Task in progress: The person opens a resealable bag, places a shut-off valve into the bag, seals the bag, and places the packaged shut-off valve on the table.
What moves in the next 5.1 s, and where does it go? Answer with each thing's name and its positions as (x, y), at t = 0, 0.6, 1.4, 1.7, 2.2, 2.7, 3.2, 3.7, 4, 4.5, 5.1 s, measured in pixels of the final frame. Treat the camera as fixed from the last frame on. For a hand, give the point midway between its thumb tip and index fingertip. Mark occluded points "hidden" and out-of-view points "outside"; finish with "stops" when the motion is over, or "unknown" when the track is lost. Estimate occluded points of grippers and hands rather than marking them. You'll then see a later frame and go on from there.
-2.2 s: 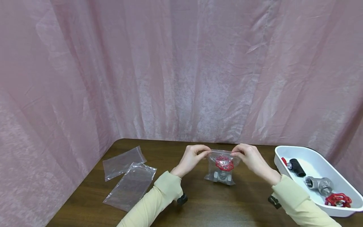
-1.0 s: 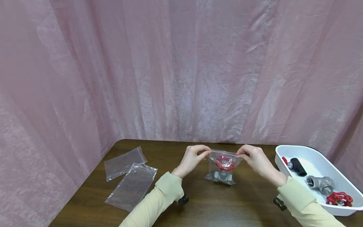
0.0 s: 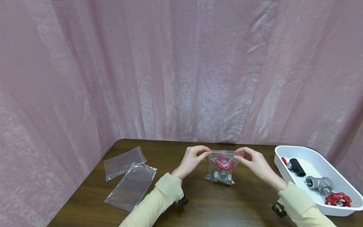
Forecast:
red-handled valve sealed in a clear bag: (222, 168) (222, 168) (223, 168) (222, 167) (222, 167) (222, 167) (222, 167) (228, 166) (236, 164) (247, 163) (258, 166)
left hand: (209, 152) (209, 153) (209, 152) (206, 153) (193, 152) (169, 152) (151, 155) (141, 162) (136, 165) (137, 169) (138, 168)
right hand: (232, 155) (229, 153) (227, 157) (227, 156) (227, 156) (227, 155) (228, 154) (233, 151) (241, 148) (252, 148) (263, 149)

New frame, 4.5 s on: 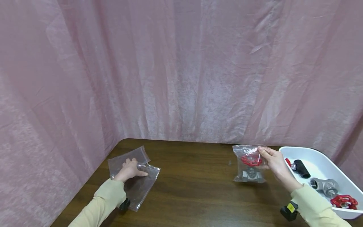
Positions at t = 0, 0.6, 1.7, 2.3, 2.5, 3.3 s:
red-handled valve sealed in a clear bag: (250, 164) (262, 167) (261, 165) (259, 163) (258, 163) (256, 161)
clear resealable bag: (136, 186) (138, 186) (152, 174) (161, 170) (162, 170) (179, 168)
left hand: (140, 168) (141, 167) (156, 153) (162, 151) (165, 151) (177, 149)
right hand: (255, 149) (266, 149) (266, 147) (263, 145) (263, 145) (258, 147)

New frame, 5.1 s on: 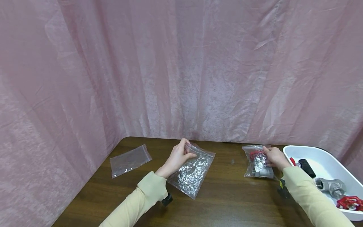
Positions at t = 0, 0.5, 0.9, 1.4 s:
clear resealable bag: (192, 171) (195, 171) (199, 171) (208, 170)
left hand: (192, 150) (195, 150) (199, 151) (206, 149)
right hand: (263, 151) (271, 150) (272, 142) (261, 138)

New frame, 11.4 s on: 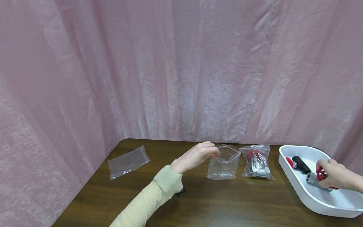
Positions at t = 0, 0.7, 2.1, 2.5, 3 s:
steel shut-off valve with red handwheel: hidden (320, 174) (291, 144) (279, 140) (270, 136)

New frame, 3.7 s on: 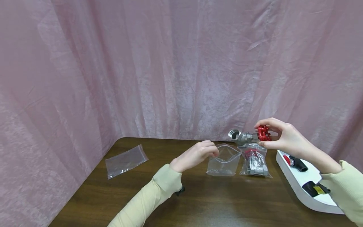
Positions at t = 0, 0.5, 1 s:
steel shut-off valve with red handwheel: (250, 136) (241, 142) (238, 149)
right hand: (255, 135) (247, 140) (240, 146)

